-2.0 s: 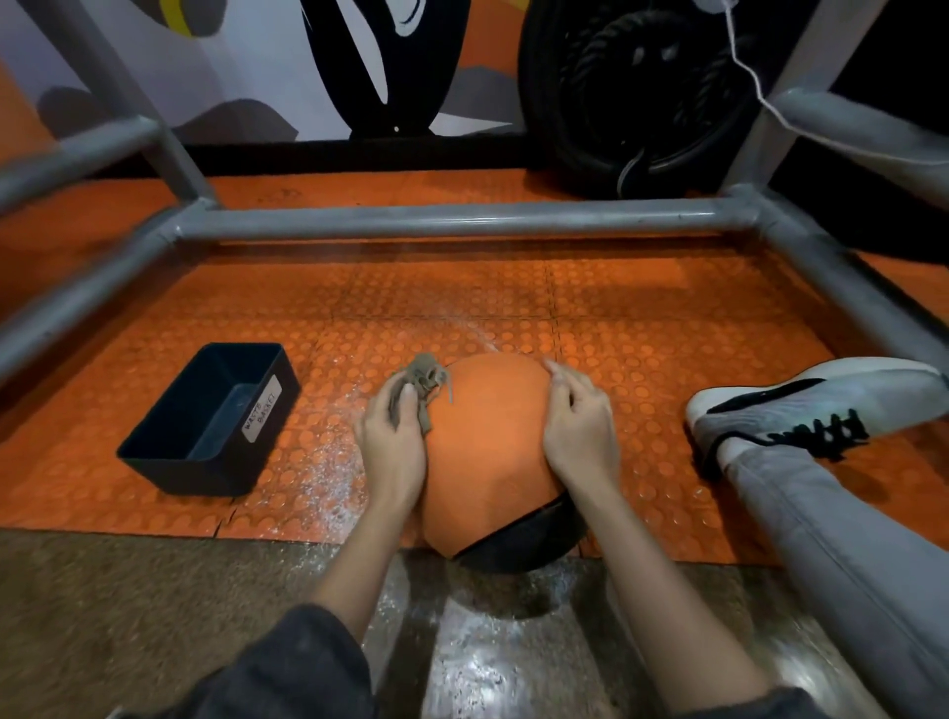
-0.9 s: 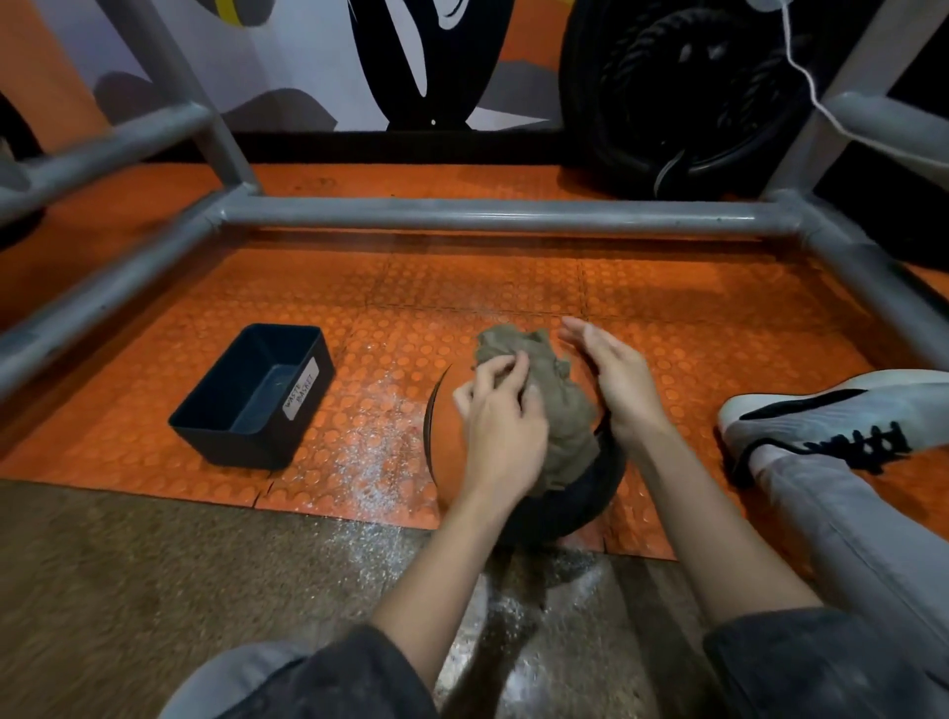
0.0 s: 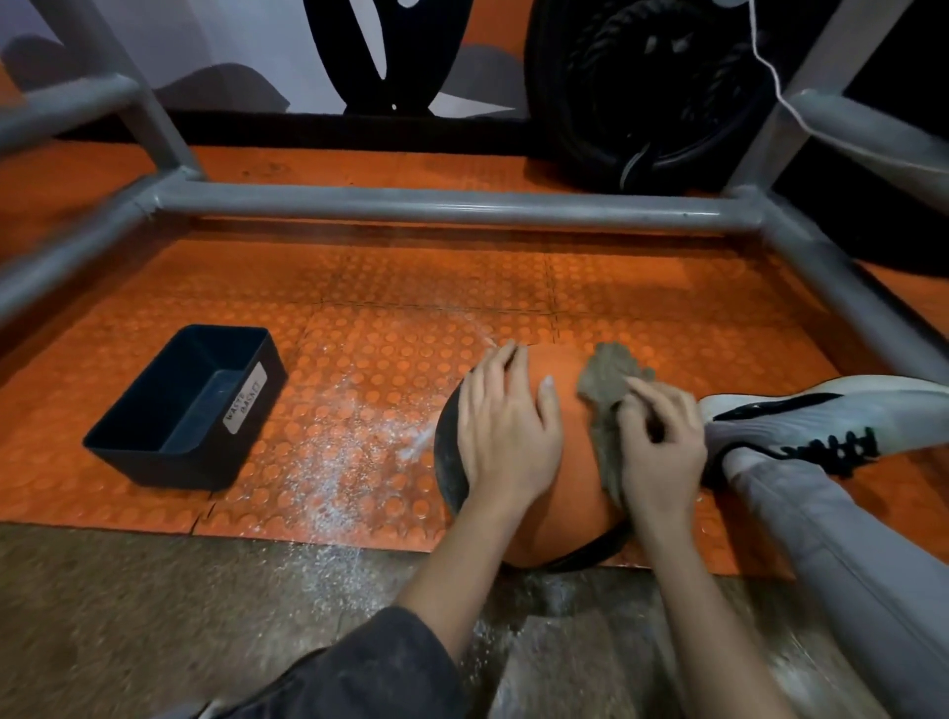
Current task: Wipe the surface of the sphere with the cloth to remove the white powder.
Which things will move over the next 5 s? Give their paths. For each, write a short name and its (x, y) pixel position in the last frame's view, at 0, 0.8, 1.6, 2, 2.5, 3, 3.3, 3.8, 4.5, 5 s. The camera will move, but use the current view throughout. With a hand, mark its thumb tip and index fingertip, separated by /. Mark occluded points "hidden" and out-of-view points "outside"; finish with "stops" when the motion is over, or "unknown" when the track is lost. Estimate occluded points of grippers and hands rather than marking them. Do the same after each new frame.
olive green cloth: (612, 403) (608, 381) (529, 364) (647, 428) (584, 558) (544, 544) (560, 543) (513, 440) (441, 421) (425, 388)
orange and black ball: (541, 457) (533, 463) (535, 457) (537, 453) (533, 453) (534, 451) (535, 450) (536, 451) (537, 448) (499, 459)
left hand: (550, 376)/(527, 344) (516, 399)/(492, 357) (525, 372)/(491, 348) (511, 369)/(481, 341) (506, 361)/(481, 337) (509, 356)/(482, 338) (514, 355)/(488, 332) (505, 416)/(487, 385) (447, 433)/(440, 410) (434, 349)/(445, 344)
right hand: (625, 391)/(616, 379) (595, 341)/(584, 368) (482, 331)/(486, 342) (644, 395)/(640, 423) (635, 529)/(639, 511) (552, 544)/(549, 523) (601, 511)/(598, 495) (567, 326)/(538, 321) (497, 346)/(508, 322) (427, 415)/(447, 348)

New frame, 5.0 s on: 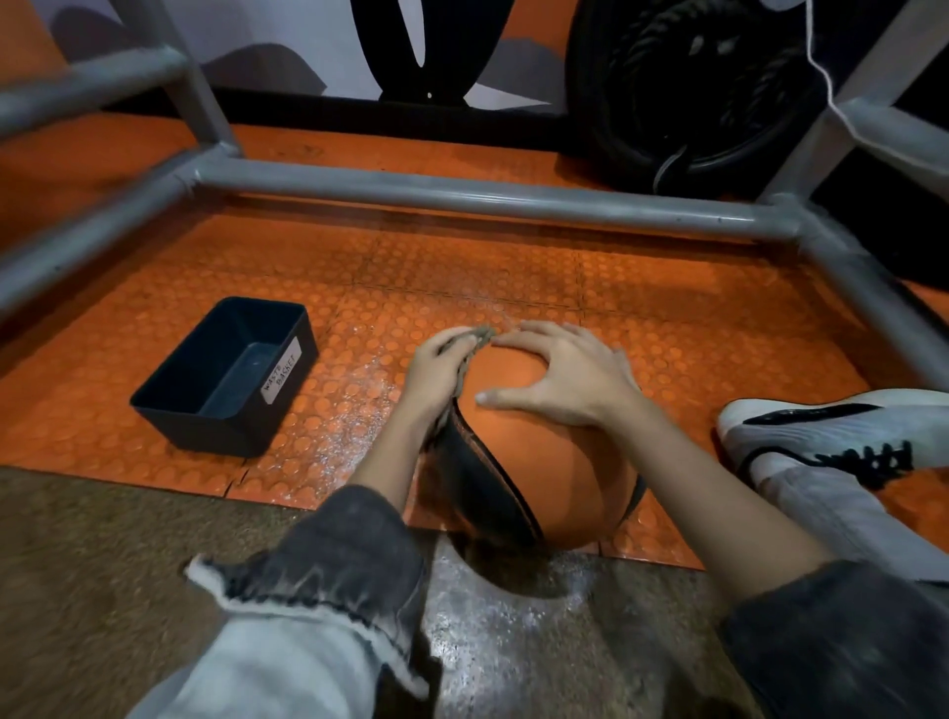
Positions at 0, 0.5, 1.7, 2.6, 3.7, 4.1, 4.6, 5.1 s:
olive green cloth: (463, 371) (458, 426) (507, 461) (541, 445) (453, 445) (409, 406) (404, 446) (393, 417)
orange and black ball: (537, 443) (543, 436) (561, 439) (566, 437) (569, 430) (561, 442) (513, 453) (537, 452)
left hand: (474, 333)/(484, 329) (452, 365)/(454, 359) (513, 458)/(503, 445) (547, 421)/(541, 402) (441, 388)/(435, 378) (397, 348)/(389, 340) (401, 385)/(395, 375) (388, 358)/(381, 345)
right hand: (471, 395)/(490, 332) (471, 366)/(498, 322) (529, 345)/(568, 317) (535, 340)/(569, 316) (561, 335)/(576, 314) (533, 379)/(565, 318) (435, 413)/(454, 341) (502, 396)/(526, 336)

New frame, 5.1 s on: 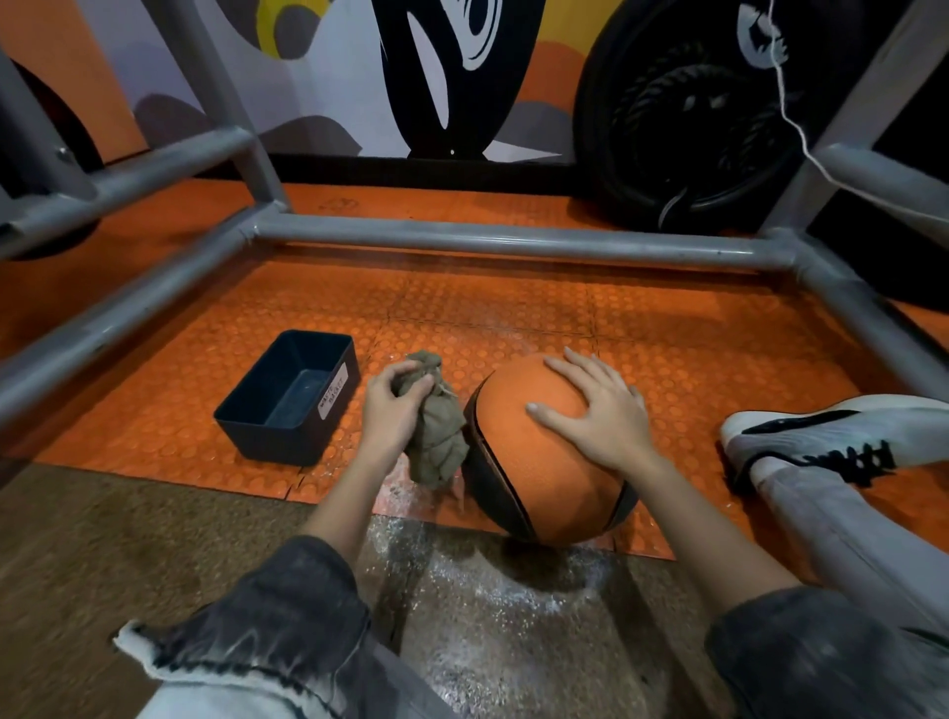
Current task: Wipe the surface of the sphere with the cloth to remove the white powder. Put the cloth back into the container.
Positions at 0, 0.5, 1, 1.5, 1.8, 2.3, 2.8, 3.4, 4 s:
olive green cloth: (433, 422) (322, 370) (291, 363) (287, 364) (288, 371) (293, 401) stops
orange and black ball: (553, 448) (544, 437) (533, 432) (511, 431) (513, 430) (512, 432) (526, 437) (577, 438) (564, 441)
left hand: (429, 374)/(423, 364) (328, 340)/(321, 330) (302, 352)/(305, 340) (294, 362)/(305, 347) (298, 362)/(304, 349) (339, 352)/(348, 340) (487, 382)/(481, 360) (579, 436)/(558, 355) (544, 447)/(519, 362)
right hand: (523, 401)/(542, 353) (521, 378)/(537, 339) (508, 371)/(532, 335) (455, 378)/(480, 338) (460, 377)/(487, 338) (458, 379)/(485, 340) (490, 370)/(505, 342) (596, 375)/(611, 348) (556, 380)/(572, 346)

